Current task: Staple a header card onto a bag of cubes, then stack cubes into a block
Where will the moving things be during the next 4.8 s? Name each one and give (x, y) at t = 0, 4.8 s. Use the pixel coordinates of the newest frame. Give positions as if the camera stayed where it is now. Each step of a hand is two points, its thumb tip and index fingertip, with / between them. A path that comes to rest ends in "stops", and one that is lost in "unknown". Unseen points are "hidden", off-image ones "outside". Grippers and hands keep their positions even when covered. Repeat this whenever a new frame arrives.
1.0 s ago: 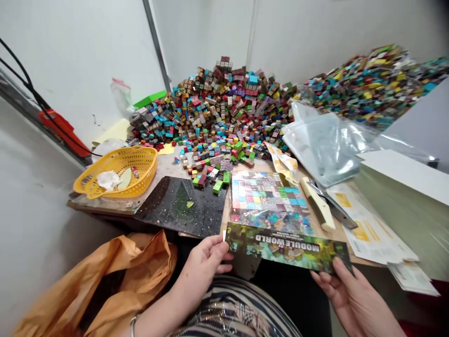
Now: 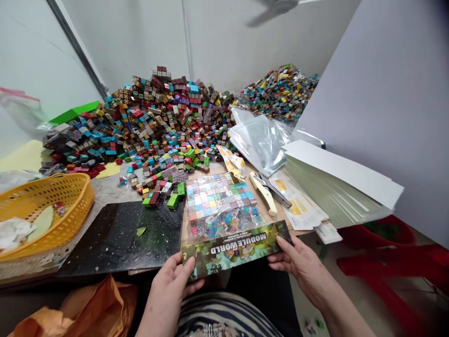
clear bag of cubes: (220, 206) (169, 197)
black speckled board: (126, 237) (118, 257)
left hand: (198, 258)/(192, 254) (16, 326)/(49, 300)
right hand: (274, 237)/(272, 233) (124, 239)/(123, 223)

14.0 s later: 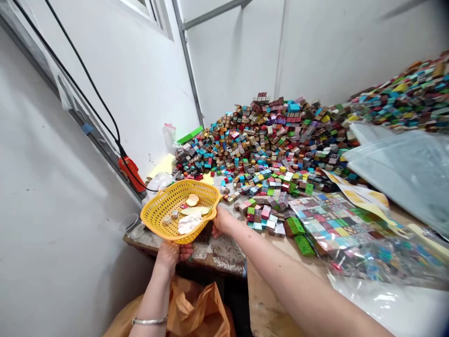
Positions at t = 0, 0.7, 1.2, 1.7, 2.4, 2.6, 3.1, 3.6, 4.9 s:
Module World header card: (393, 304) (393, 304) (393, 304) outside outside outside outside (408, 334) (392, 332)
clear bag of cubes: (358, 234) (358, 234) (358, 234) (362, 247) (364, 257) (363, 256) (364, 256) (354, 250) (355, 252)
black speckled board: (202, 236) (211, 221) stops
yellow plastic basket: (181, 212) (170, 210) stops
right hand: (203, 215)/(204, 219) (220, 265)/(207, 251) unknown

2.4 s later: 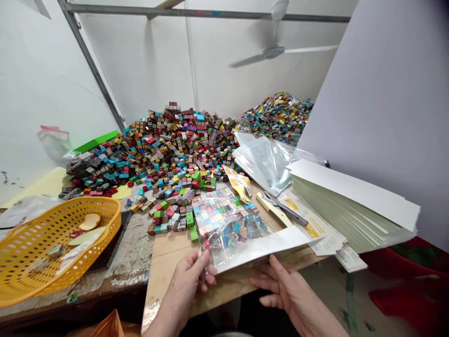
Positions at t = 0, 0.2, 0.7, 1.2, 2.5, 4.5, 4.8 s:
Module World header card: (261, 248) (265, 252) (254, 256) (244, 261) (243, 261) hidden hidden
left hand: (211, 250)/(210, 263) (211, 252)/(210, 264) (201, 252)/(209, 264) (213, 268)/(209, 265) (214, 258)/(204, 262) (181, 238)/(182, 216) (179, 228)/(172, 213)
right hand: (268, 255)/(259, 256) (262, 252)/(260, 259) (247, 260)/(248, 267) (250, 256)/(247, 263) (284, 239)/(279, 243) unknown

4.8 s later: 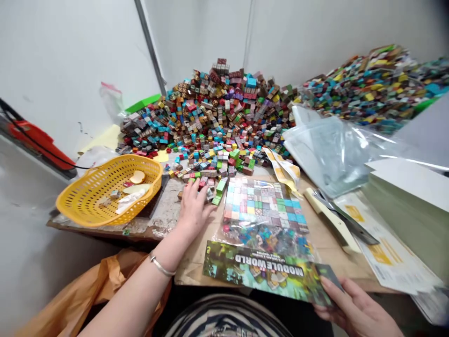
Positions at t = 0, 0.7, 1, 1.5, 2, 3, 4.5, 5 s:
Module World header card: hidden (270, 269) (264, 268) (294, 273) (296, 273) (271, 262) (265, 253) (264, 253)
clear bag of cubes: hidden (266, 216) (268, 218) (270, 208) (265, 206) (271, 215) (264, 209) (263, 208)
cream stapler: (335, 220) (335, 220) (335, 220) (335, 220) (335, 220) (335, 220) (401, 265) outside
left hand: (212, 204)/(208, 188) (268, 289)/(271, 301) (283, 280)/(310, 327) (302, 273)/(318, 247) (297, 262)/(315, 252) (311, 296)/(313, 305) (287, 258)/(286, 257) (286, 258)/(287, 258)

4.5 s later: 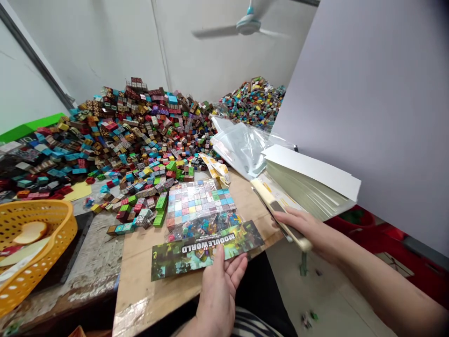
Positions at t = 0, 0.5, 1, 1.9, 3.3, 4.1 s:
cream stapler: (279, 213) (292, 296) (283, 288) (272, 273) (265, 274) (272, 275)
left hand: (223, 244)/(226, 244) (223, 245)/(226, 244) (223, 244)/(228, 244) (224, 245)/(238, 253) (259, 286)/(263, 296) (171, 254)/(174, 249)
right hand: (275, 215)/(269, 220) (297, 304)/(285, 310) (287, 292)/(275, 286) (266, 263)/(258, 273) (252, 273)/(252, 280) (261, 277)/(256, 283)

